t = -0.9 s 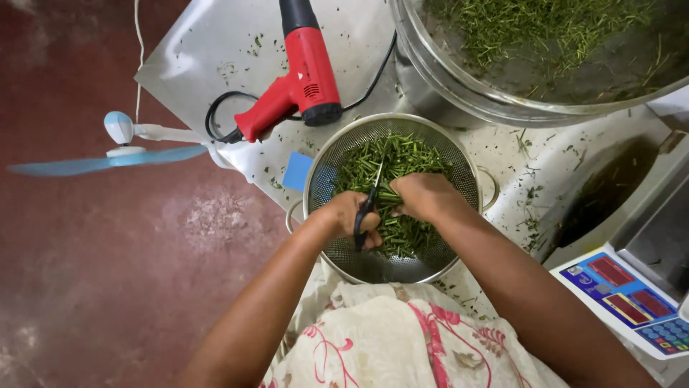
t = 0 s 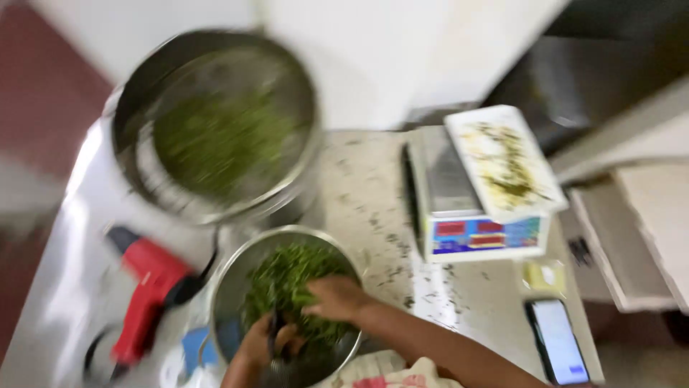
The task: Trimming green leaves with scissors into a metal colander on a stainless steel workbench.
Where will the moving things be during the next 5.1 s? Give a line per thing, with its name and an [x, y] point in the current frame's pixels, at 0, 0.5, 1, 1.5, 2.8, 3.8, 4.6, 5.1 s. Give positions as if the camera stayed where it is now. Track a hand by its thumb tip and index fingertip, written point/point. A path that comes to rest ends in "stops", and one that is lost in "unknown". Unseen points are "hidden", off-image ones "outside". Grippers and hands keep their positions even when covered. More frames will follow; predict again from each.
black-handled scissors: [274, 320] [292, 318] [334, 306] [331, 297] [323, 294] [336, 294] [329, 297] [333, 301]
bunch of green stems: hidden hidden [361, 257] [343, 274] [344, 265] [355, 271] [351, 276] [351, 278]
left hand: [294, 326]/[290, 328] [311, 320]/[307, 327] [353, 322]/[339, 301] [344, 321]/[327, 296] [339, 312]/[331, 301] [355, 315]/[348, 311] [344, 310]/[339, 312] [348, 316]/[342, 317]
right hand: [301, 313]/[311, 295] [320, 304]/[329, 287] [350, 284]/[357, 274] [335, 301]/[344, 293] [337, 267]/[344, 277] [348, 275]/[356, 290] [344, 277]/[351, 292] [345, 288]/[355, 301]

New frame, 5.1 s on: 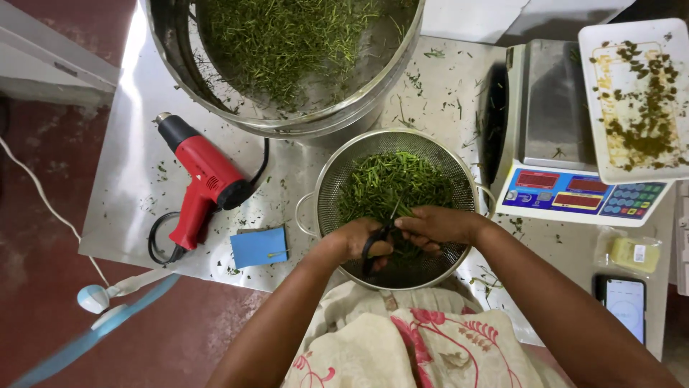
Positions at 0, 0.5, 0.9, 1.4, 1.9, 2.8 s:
left hand: [396, 252]/[387, 250] [395, 254]/[392, 253] [398, 259]/[392, 253] [393, 249]/[389, 247] [391, 245]/[390, 246] [387, 253]/[383, 231]
right hand: [398, 223]/[406, 238] [397, 231]/[410, 240] [399, 237]/[413, 245] [396, 229]/[408, 227] [394, 233]/[409, 235] [403, 236]/[406, 234]

